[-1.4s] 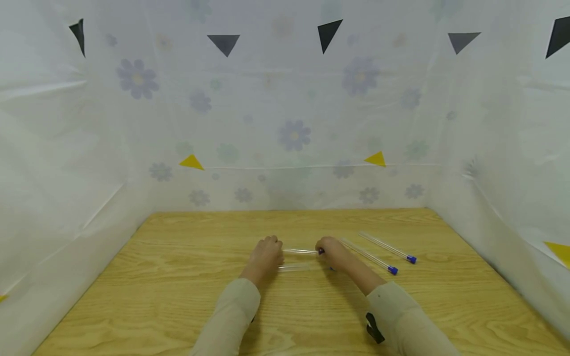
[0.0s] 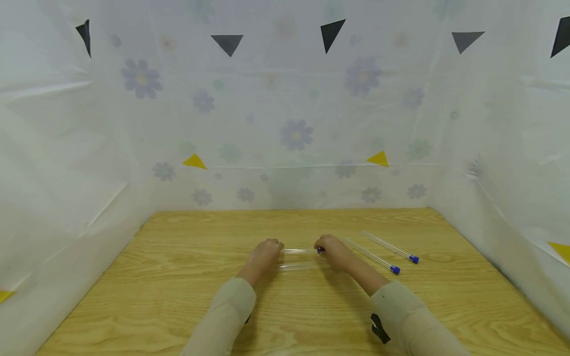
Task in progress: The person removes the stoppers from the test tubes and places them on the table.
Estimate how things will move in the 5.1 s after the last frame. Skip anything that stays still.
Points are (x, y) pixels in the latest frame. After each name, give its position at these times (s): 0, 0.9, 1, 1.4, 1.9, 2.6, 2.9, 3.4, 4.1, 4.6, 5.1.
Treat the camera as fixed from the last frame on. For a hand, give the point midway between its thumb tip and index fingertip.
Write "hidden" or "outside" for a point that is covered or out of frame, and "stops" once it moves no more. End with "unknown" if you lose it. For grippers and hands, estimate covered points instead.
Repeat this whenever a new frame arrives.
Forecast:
clear glass test tube: (296, 251) (296, 252) (296, 253) (296, 252) (295, 256) (295, 260) (295, 262) (297, 268) (297, 273) (298, 276) (298, 278)
blue stopper: (321, 249) (322, 250) (322, 251) (322, 252) (323, 255) (324, 259) (325, 261) (327, 266) (329, 272) (330, 274) (330, 278)
left hand: (282, 257) (282, 257) (281, 257) (282, 258) (284, 260) (283, 263) (284, 265) (285, 271) (285, 277) (285, 280) (286, 282)
right hand: (319, 252) (322, 251) (323, 252) (323, 254) (324, 258) (324, 263) (325, 265) (328, 271) (330, 277) (330, 278) (330, 282)

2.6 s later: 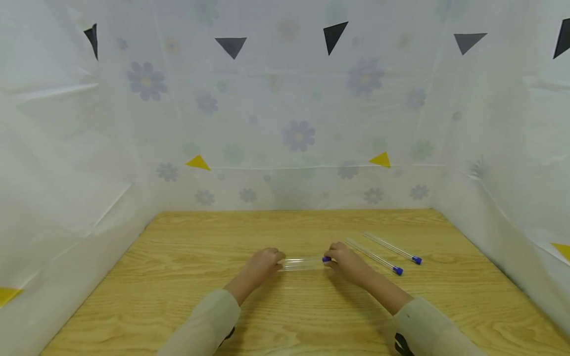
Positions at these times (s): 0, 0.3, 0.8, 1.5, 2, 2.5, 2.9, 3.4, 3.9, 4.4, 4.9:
clear glass test tube: (297, 260) (298, 263) (300, 268) (300, 274) (301, 276) (301, 279) stops
blue stopper: (327, 259) (328, 261) (330, 266) (331, 272) (333, 274) (333, 278) stops
left hand: (286, 263) (287, 266) (288, 271) (288, 277) (288, 280) (288, 282) (287, 284) (288, 286) stops
right hand: (327, 263) (328, 266) (331, 271) (332, 277) (333, 279) (333, 283) stops

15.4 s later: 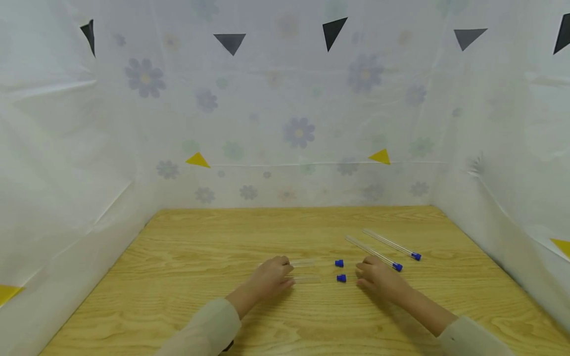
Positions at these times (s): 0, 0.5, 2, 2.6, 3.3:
left hand: (296, 276) (303, 275) (325, 272) (333, 270) (342, 268)
right hand: (359, 275) (364, 274) (389, 268) (395, 267) (397, 272)

